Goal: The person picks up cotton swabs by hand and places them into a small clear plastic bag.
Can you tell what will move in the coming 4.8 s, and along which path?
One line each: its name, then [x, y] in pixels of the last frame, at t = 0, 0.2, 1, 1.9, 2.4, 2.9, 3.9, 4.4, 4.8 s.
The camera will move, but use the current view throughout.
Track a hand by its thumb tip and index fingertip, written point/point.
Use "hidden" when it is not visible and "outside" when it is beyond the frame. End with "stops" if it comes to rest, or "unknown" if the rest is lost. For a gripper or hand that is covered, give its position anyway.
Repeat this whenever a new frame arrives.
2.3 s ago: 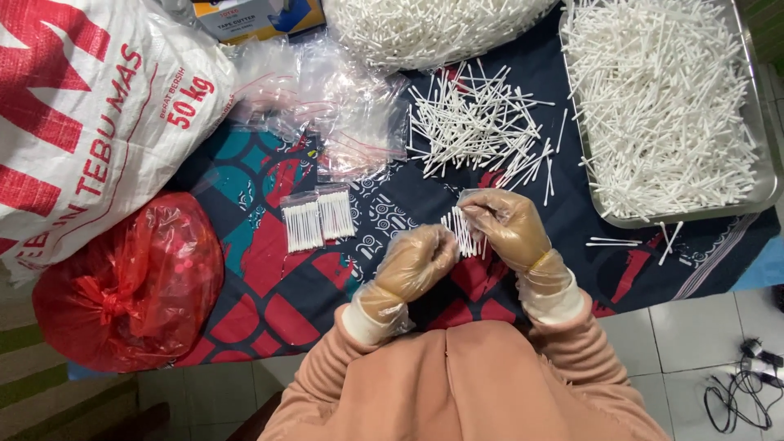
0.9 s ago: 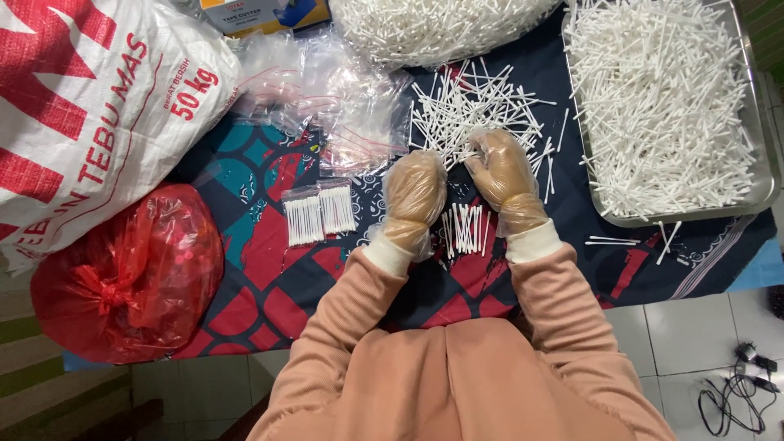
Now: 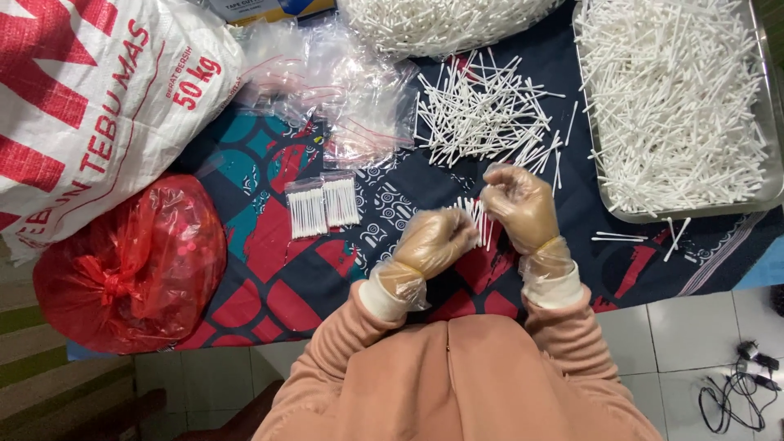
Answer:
small clear plastic bag: hidden hidden [373, 129] [369, 134] [441, 200] [446, 242] [448, 237] [450, 205] [435, 201]
left hand: [476, 233]/[472, 232] [471, 247]/[467, 246] [369, 148]/[358, 123] [363, 149]/[359, 133] [448, 242]/[427, 176] [465, 276]/[463, 220] [438, 241]/[429, 243] [424, 233]/[422, 230] [405, 214]/[403, 225]
right hand: [486, 193]/[489, 178] [476, 209]/[474, 199] [383, 145]/[390, 130] [375, 142]/[378, 139] [452, 193]/[455, 206] [447, 241]/[447, 247] [452, 235]/[456, 251] [440, 242]/[440, 235] [431, 255]/[425, 256]

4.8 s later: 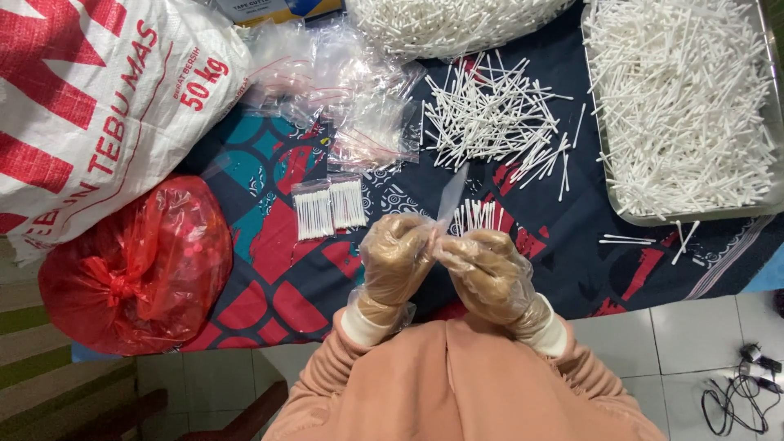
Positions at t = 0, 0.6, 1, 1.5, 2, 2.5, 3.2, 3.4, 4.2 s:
small clear plastic bag: [450, 203] [429, 200] [440, 212] [439, 230] [458, 224] [468, 235] [445, 234] [445, 234] [458, 251]
white cotton swab: hidden hidden hidden hidden hidden hidden [496, 230] [493, 227] [470, 250]
left hand: [420, 216]/[417, 227] [435, 227]/[424, 243] [456, 243]/[448, 246] [421, 226]/[420, 204] [430, 238]/[401, 197] [475, 248]/[466, 211] [473, 254]/[456, 222] [473, 252]/[455, 226] [482, 251]/[478, 222]
right hand: [445, 258]/[439, 259] [446, 248]/[442, 232] [455, 249]/[457, 248] [458, 271]/[457, 260] [465, 255]/[474, 251] [454, 260]/[446, 259] [502, 219]/[512, 221] [499, 216]/[508, 221] [496, 236]/[491, 235]

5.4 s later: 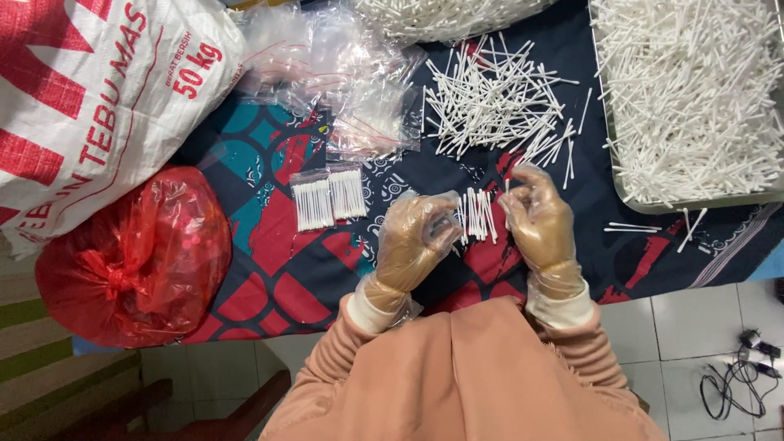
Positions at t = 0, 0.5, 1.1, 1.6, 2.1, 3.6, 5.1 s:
white cotton swab: [506, 191] [481, 245] hidden hidden hidden hidden hidden
white cotton swab: hidden hidden [490, 216] [484, 211] [510, 221] hidden hidden
left hand: [472, 225]/[457, 204] [472, 237]/[475, 211] [471, 235]/[459, 200] [454, 222]/[441, 191] [468, 235]/[458, 199] [478, 226]/[455, 194] [470, 229]/[454, 198]
right hand: [507, 199]/[515, 176] [493, 224]/[511, 216] [494, 204]/[497, 206] [492, 201]/[495, 210] [520, 192]/[526, 187] [525, 191]/[542, 180] [509, 200]/[513, 193]

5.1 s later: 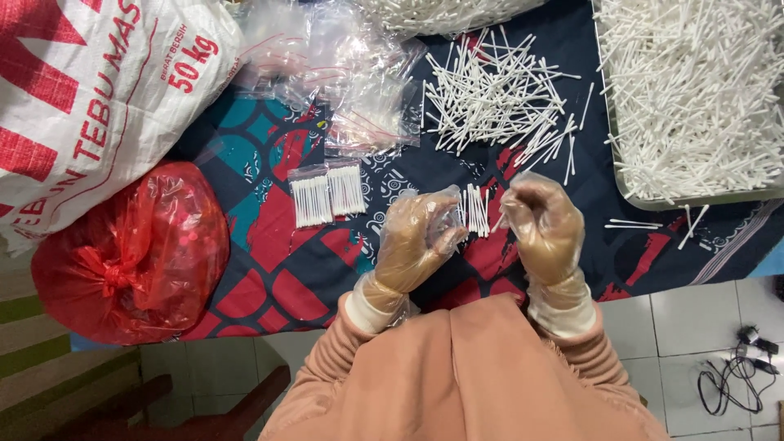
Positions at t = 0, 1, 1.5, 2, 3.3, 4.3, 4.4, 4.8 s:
small clear plastic bag: [443, 218] [412, 215] [435, 218] [453, 230] [452, 223] [437, 221] [438, 221] [441, 227]
white cotton swab: hidden hidden [480, 208] [463, 236] hidden hidden hidden hidden
white cotton swab: hidden hidden hidden hidden hidden [474, 210] [474, 210] [500, 213]
left hand: [471, 227]/[455, 195] [437, 208]/[421, 183] [466, 226]/[449, 193] [473, 240]/[468, 209] [482, 237]/[460, 199] [465, 230]/[451, 190] [464, 229]/[451, 191] [473, 237]/[454, 205]
right hand: [511, 197]/[515, 190] [475, 194]/[484, 190] [483, 197]/[489, 198] [465, 229]/[479, 234] [507, 207]/[513, 214] [479, 200]/[486, 199] [479, 200]/[485, 202] [505, 185]/[515, 170]

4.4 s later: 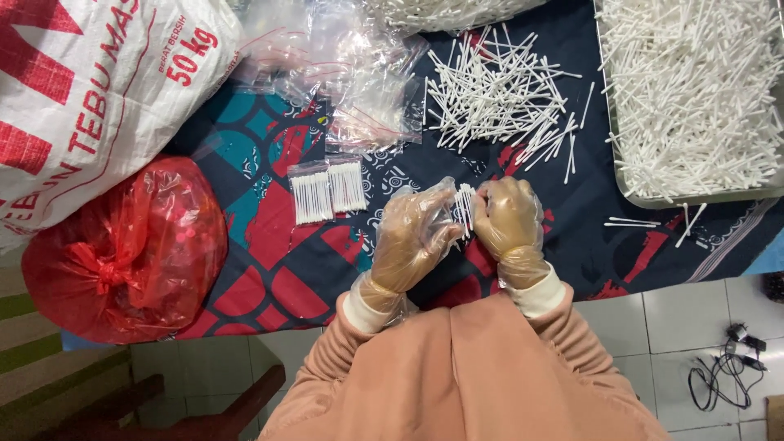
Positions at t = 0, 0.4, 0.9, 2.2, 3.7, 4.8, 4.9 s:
white cotton swab: [473, 208] [501, 211] [459, 229] hidden hidden hidden hidden
left hand: [466, 226]/[453, 189] [474, 234]/[455, 202] [476, 233]/[454, 205] [479, 226]/[451, 186] [467, 215]/[440, 189] [473, 233]/[443, 195] [471, 233]/[443, 197]
right hand: [478, 198]/[484, 200] [506, 183]/[516, 168] [462, 221]/[465, 223] [515, 190]/[519, 191] [486, 201]/[491, 200] [477, 193]/[480, 182] [468, 203]/[479, 189]

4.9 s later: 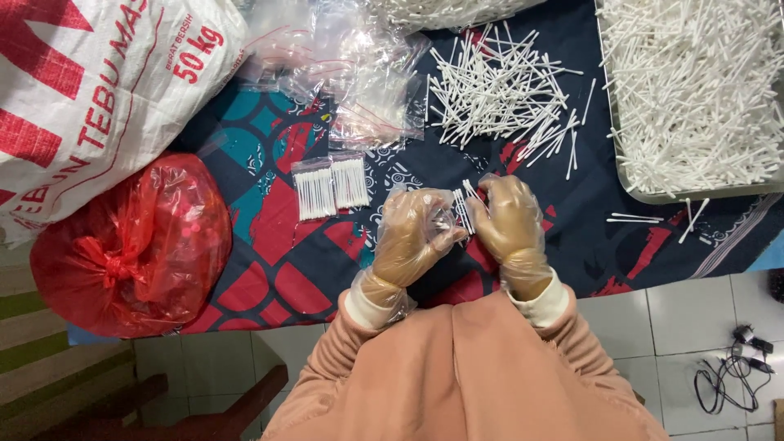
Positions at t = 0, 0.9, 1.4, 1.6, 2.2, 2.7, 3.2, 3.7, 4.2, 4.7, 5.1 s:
small clear plastic bag: [442, 218] [456, 225] [444, 220] [439, 218] [448, 223] [453, 229] [436, 221] [439, 224] [453, 232] [432, 221] [432, 220]
white cotton swab: [473, 198] [469, 230] hidden hidden hidden hidden hidden hidden hidden hidden hidden
white cotton swab: hidden hidden [478, 199] [473, 198] [503, 214] hidden hidden hidden hidden hidden hidden
white cotton swab: hidden hidden hidden hidden hidden hidden [473, 203] [469, 201] [461, 231] hidden hidden
left hand: [474, 229]/[446, 193] [482, 244]/[465, 210] [475, 238]/[456, 200] [470, 229]/[446, 198] [477, 239]/[458, 205] [463, 230]/[464, 203] [466, 230]/[442, 202] [467, 230]/[446, 204] [479, 243]/[461, 208] [466, 228]/[440, 199] [463, 224]/[437, 200]
right hand: [471, 201]/[482, 186] [480, 222]/[491, 231] [492, 189]/[489, 191] [471, 204]/[478, 196] [515, 193]/[539, 178] [466, 218]/[468, 223] [484, 190]/[485, 186] [473, 203]/[477, 201] [470, 229]/[477, 231] [478, 191]/[484, 187] [463, 203]/[471, 206]

